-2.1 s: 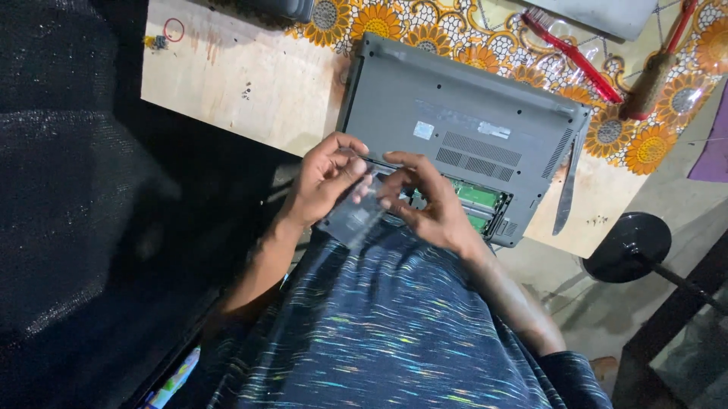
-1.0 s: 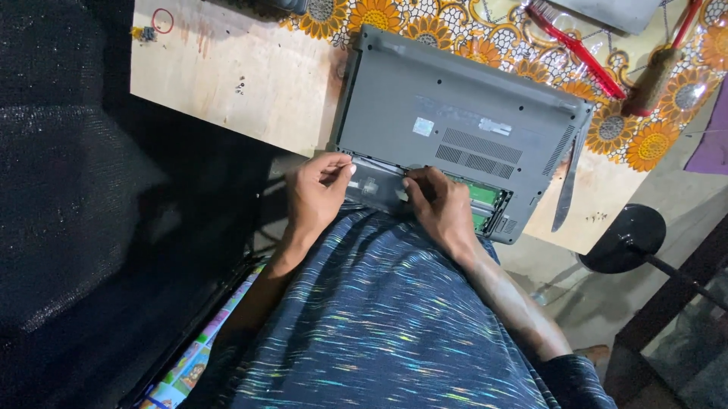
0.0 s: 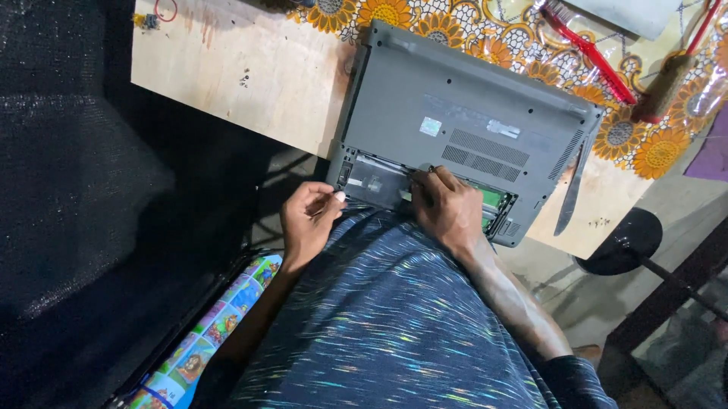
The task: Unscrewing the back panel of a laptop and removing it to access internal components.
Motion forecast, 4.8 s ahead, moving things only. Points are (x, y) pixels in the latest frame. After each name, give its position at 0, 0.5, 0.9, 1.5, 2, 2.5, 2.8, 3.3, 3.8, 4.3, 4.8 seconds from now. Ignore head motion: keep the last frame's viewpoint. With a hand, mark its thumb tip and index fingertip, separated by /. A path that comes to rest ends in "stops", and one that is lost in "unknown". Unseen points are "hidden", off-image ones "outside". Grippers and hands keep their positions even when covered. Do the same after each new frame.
left hand: (343, 200)/(335, 192) (346, 193)/(345, 188) (346, 191)/(346, 186) (350, 192)/(348, 186) (353, 200)/(351, 192) (351, 195)/(354, 193) (353, 196)/(354, 195) (358, 195)/(353, 194) (354, 195)/(320, 170) (355, 196)/(336, 173) (369, 202)/(344, 170)
right hand: (415, 185)/(415, 184) (413, 187)/(420, 190) (410, 192)/(421, 191) (419, 187)/(423, 190) (418, 190)/(427, 192) (402, 216)/(411, 213) (403, 214)/(408, 214) (402, 212)/(414, 221) (401, 210)/(417, 221) (402, 215)/(418, 221) (405, 221)/(414, 222)

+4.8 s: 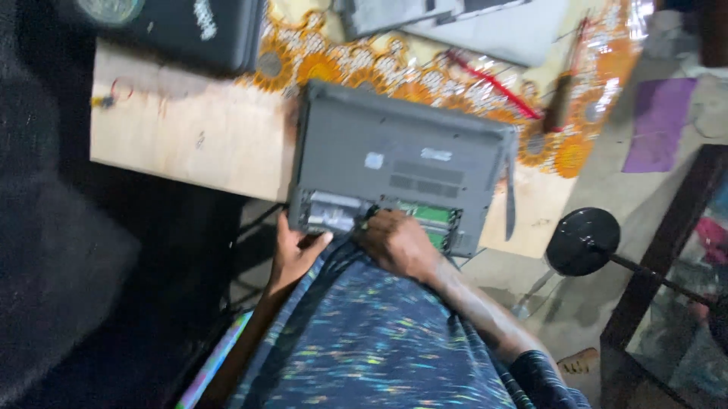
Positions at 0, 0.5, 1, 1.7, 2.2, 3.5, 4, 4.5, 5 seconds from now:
left hand: (331, 237)/(305, 211) (329, 235)/(296, 207) (324, 230)/(302, 209) (301, 218)/(287, 208) (183, 181)/(181, 187) (181, 171)/(181, 175) stops
right hand: (364, 247)/(373, 248) (364, 235)/(363, 239) (363, 236)/(362, 237) (484, 203)/(486, 204) (582, 204)/(560, 208) (579, 197)/(544, 207) stops

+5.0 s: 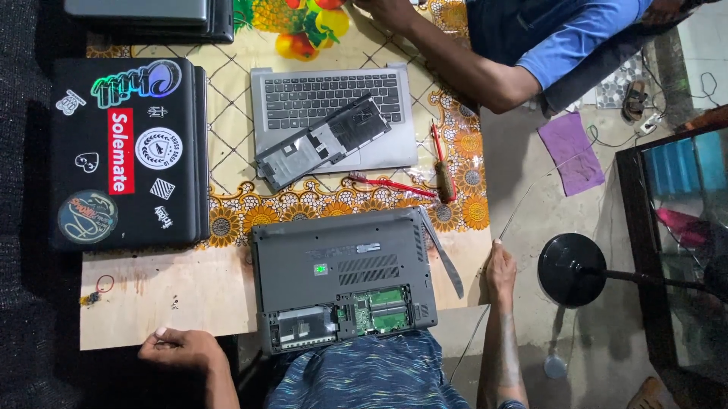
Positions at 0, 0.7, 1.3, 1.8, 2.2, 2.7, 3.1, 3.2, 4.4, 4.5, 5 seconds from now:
long gray laptop access panel: (322, 142) (322, 142) (322, 142) (322, 142) (322, 142) (326, 138) (324, 145) (331, 160) (350, 265) (351, 264) (364, 262)
left hand: (159, 334)/(159, 337) (165, 343)/(162, 346) (336, 325)/(331, 291) (336, 312)/(324, 278) (270, 196)/(257, 185) (267, 185)/(261, 183) (267, 222)/(266, 213) (267, 232)/(267, 223) (238, 270)/(250, 243) (242, 270)/(251, 240) (271, 271)/(258, 236)
right hand: (497, 239)/(483, 257) (499, 241)/(489, 262) (496, 243)/(484, 262) (497, 242)/(487, 261) (496, 244)/(486, 262) (494, 242)/(485, 262) (513, 249)/(515, 244) (508, 247)/(511, 240) (444, 252)/(438, 215) (442, 253)/(436, 215) (456, 253)/(462, 226)

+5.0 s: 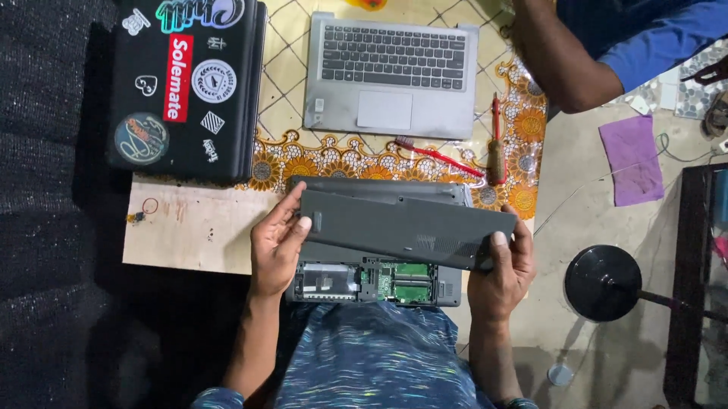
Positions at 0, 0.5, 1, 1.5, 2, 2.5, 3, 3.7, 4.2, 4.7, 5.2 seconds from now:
long gray laptop access panel: (400, 229) (394, 237) (373, 282) (369, 278) (370, 280) (368, 276) (364, 258) stops
dark gray laptop: (378, 241) (378, 241) (378, 241) (378, 241) (378, 241) (373, 235) (367, 217) stops
left hand: (307, 221)/(300, 184) (314, 246)/(302, 208) (321, 311)/(304, 263) (313, 303)/(302, 271) (317, 306)/(299, 268) (315, 301)/(294, 260) (310, 285)/(287, 242) (316, 285)/(297, 248) (313, 283)/(294, 252) (313, 284)/(294, 254) (321, 285)/(295, 249)
right hand: (500, 237)/(512, 210) (478, 240)/(500, 213) (435, 281)/(452, 256) (423, 276)/(433, 260) (422, 303)/(445, 263) (424, 304)/(452, 265) (418, 288)/(449, 252) (424, 286)/(446, 250) (401, 288)/(428, 237) stops

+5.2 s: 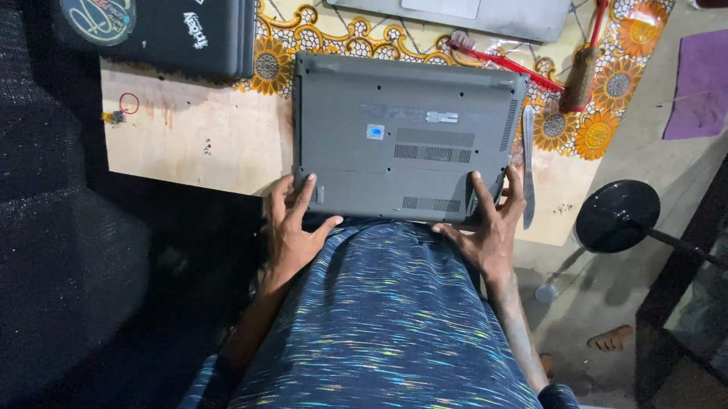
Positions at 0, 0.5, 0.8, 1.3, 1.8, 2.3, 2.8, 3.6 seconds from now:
left hand: (339, 216)/(312, 176) (339, 217)/(313, 178) (333, 217)/(312, 178) (333, 215)/(312, 173) (333, 217)/(312, 174) (333, 217)/(312, 174) (334, 216)/(312, 175) (319, 198)/(286, 166)
right hand: (431, 227)/(474, 170) (439, 227)/(478, 177) (437, 228)/(478, 178) (439, 227)/(502, 173) (501, 181)/(507, 169) (498, 179)/(503, 169) (496, 184)/(503, 176) (488, 185)/(517, 163)

